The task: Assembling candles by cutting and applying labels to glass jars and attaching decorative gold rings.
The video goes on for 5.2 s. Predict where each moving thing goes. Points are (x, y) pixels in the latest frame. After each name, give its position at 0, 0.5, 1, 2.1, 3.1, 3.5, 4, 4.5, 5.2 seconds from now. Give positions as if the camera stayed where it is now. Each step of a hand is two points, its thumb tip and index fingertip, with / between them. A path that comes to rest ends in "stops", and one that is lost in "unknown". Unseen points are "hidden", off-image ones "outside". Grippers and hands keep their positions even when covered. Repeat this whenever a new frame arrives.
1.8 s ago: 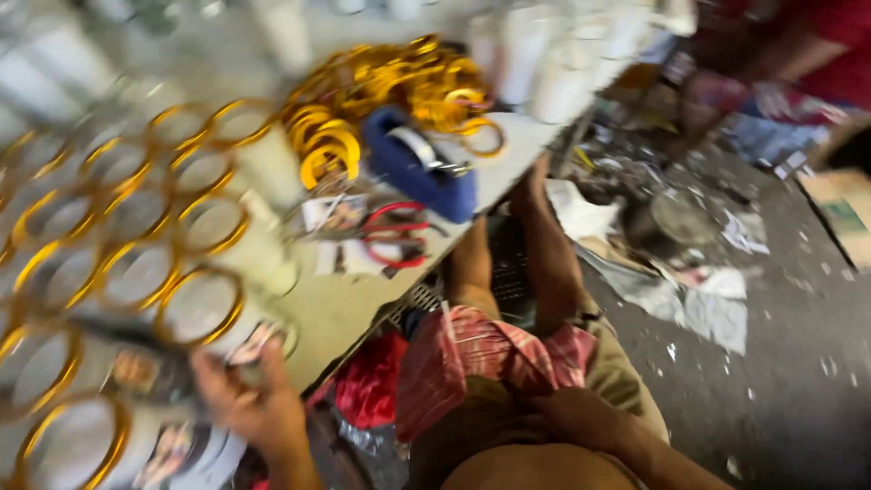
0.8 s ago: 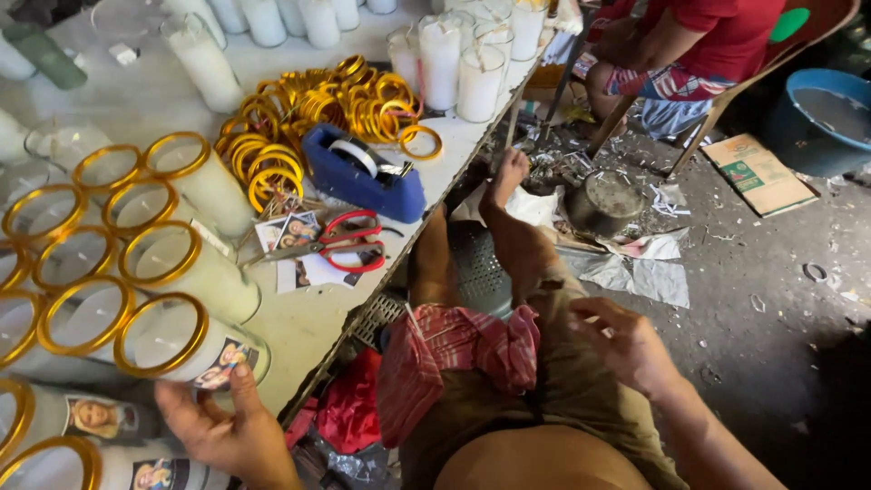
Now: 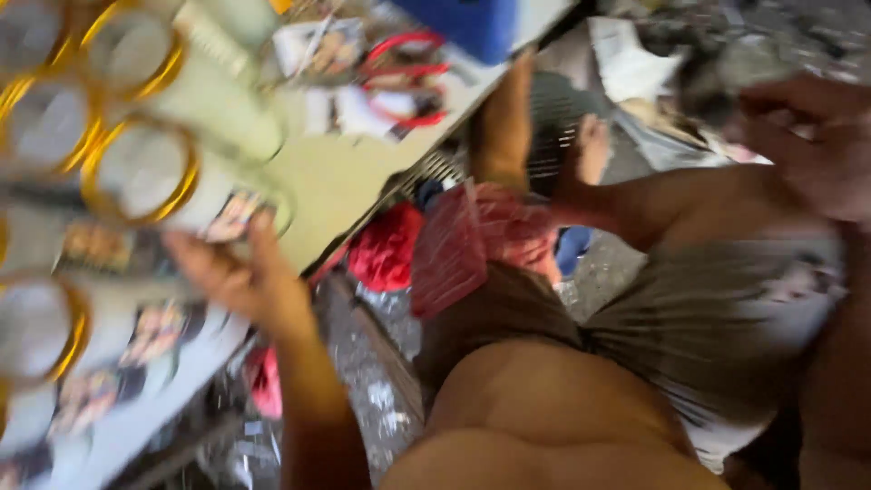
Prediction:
labeled glass candle with gold ring: (184, 188) (215, 209) (212, 200) (255, 213) (229, 190) (186, 163) (192, 194) (182, 189) (178, 193)
left hand: (256, 219)/(171, 222) (262, 205)/(161, 215) (253, 196)/(157, 205) (264, 191)/(208, 195) (264, 189)/(169, 199) (259, 189)/(167, 195) (268, 213)/(195, 221) (259, 209)/(164, 224) (256, 217)/(154, 250)

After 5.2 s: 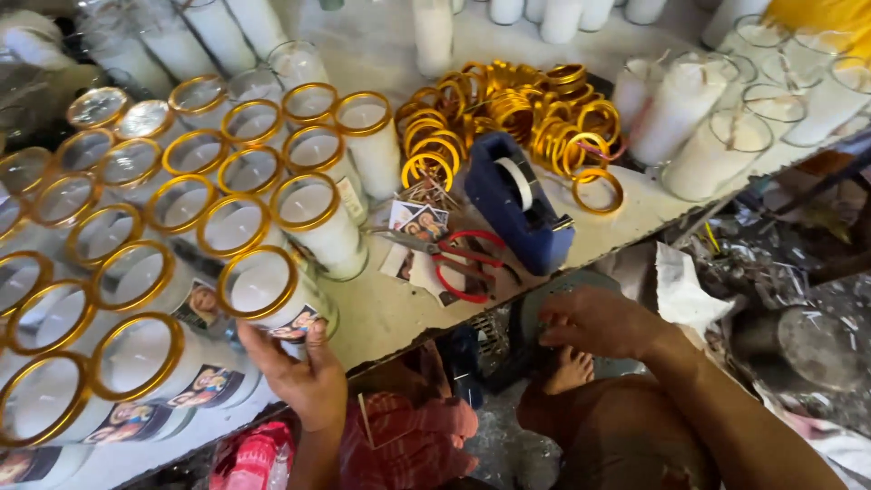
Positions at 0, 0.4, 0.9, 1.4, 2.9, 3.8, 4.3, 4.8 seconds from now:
left hand: (316, 330)/(240, 331) (305, 334)/(235, 330) (315, 328)/(243, 321) (314, 324)/(242, 322) (316, 328)/(245, 328) (320, 329)/(252, 322) (322, 322)/(247, 315) (318, 318)/(233, 313)
right hand: (543, 340)/(546, 333) (548, 338)/(553, 336) (534, 338)/(541, 327) (595, 269)/(596, 261) (583, 187)/(591, 170) (681, 98)/(706, 91) (501, 250)/(494, 222) (388, 277)/(385, 221)

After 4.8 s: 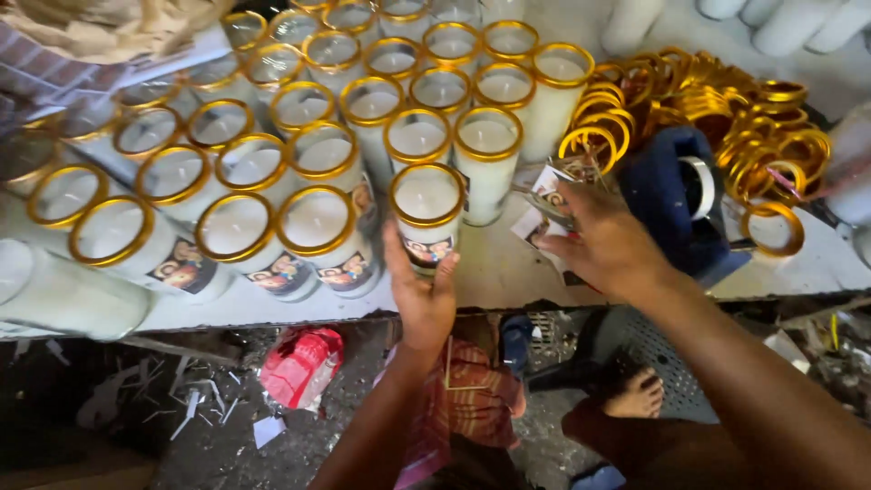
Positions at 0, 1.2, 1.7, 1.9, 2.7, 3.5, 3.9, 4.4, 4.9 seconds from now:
labeled glass candle with gold ring: (427, 215) (435, 139) stops
left hand: (455, 251)/(388, 217) (436, 187)/(405, 163) (452, 195)/(401, 166) (458, 192)/(410, 162) (458, 196)/(410, 167) (460, 194)/(411, 164) (454, 201)/(407, 170) stops
right hand: (537, 236)/(558, 180) (523, 165)/(553, 105) (683, 204)/(744, 151) (702, 192)/(763, 153) (747, 178)/(830, 147) (802, 175)/outside (827, 179)/outside (793, 178)/(868, 167) (790, 181)/(870, 165)

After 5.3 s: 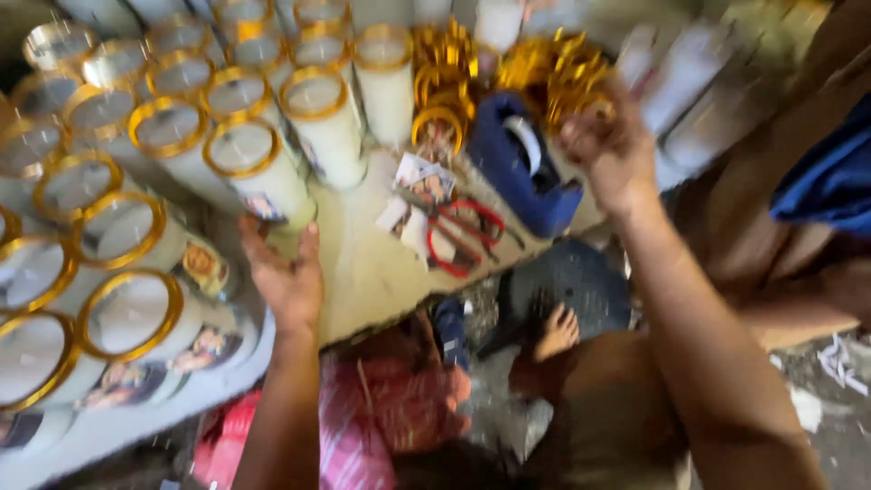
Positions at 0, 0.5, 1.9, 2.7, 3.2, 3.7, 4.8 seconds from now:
plain white glass candle: (498, 22) (498, 22) (361, 197) (333, 244) (332, 231) stops
red-handled scissors: (456, 229) (456, 229) (456, 229) (456, 229) (442, 224) (444, 240) (425, 206)
left hand: (309, 224)/(242, 214) (310, 221)/(238, 207) (300, 229)/(234, 223) (263, 242)/(247, 229) (369, 285)/(280, 228) (359, 283)/(297, 230) (359, 280)/(292, 231)
right hand: (573, 128)/(617, 76) (513, 72)/(536, 38) (366, 212)/(381, 64) (443, 216)/(447, 182) (454, 242)/(445, 199) (457, 278)/(434, 206) (421, 217)/(402, 179)

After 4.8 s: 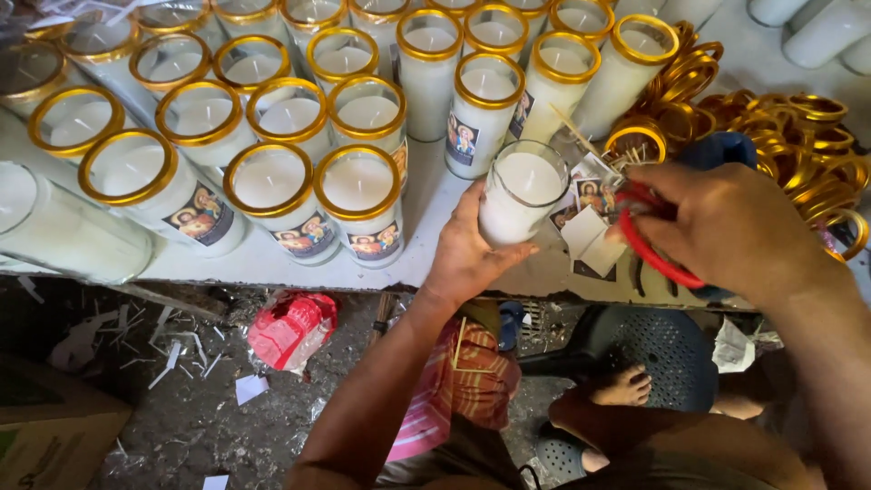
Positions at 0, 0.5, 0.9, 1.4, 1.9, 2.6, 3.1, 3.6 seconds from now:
plain white glass candle: (521, 193) (450, 168) (447, 167) (449, 169) (456, 166) (462, 159) (459, 164) (457, 140)
red-handled scissors: (633, 211) (632, 231) (625, 236) (615, 237) (627, 249) stops
plain glass candle with wick stick: hidden (815, 49) (815, 49) (815, 49) (815, 49) (749, 53) (580, 147) (532, 138)
left hand: (535, 248)/(491, 177) (496, 213)/(429, 167) (498, 207)/(427, 163) (497, 204)/(428, 165) (498, 205)/(428, 162) (496, 199)/(431, 159) (487, 204)/(419, 163) (488, 178)/(419, 136)
right hand: (637, 220)/(630, 177) (633, 248)/(640, 213) (624, 250)/(638, 213) (620, 250)/(632, 217) (783, 85)/(826, 46) (849, 45)/(869, 25) (597, 173)/(618, 146) (548, 159)/(559, 135)

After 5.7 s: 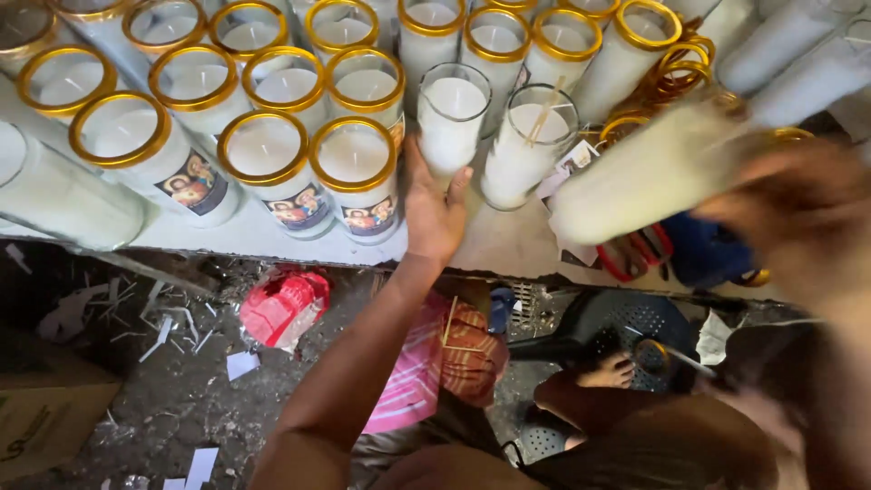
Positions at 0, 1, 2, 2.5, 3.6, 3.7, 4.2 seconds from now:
plain white glass candle: (450, 120) (443, 114) (462, 115) (457, 98) stops
red-handled scissors: (633, 252) (633, 252) (633, 252) (633, 252) (623, 232) (616, 231) (642, 218)
plain glass candle with wick stick: (642, 170) (502, 182) (516, 182) (502, 184) (470, 172) stops
plain glass candle with wick stick: hidden (850, 37) (850, 37) hidden (553, 184) (553, 184) (599, 200)
left hand: (464, 168)/(407, 133) (445, 161)/(415, 134) (446, 164)/(418, 132) (487, 231)/(440, 176) (510, 276)/(466, 222) (544, 286)/(511, 230) (587, 256)/(541, 169)
right hand: (723, 189)/(759, 168) (534, 215)/(541, 164) (831, 112)/(827, 93) unknown

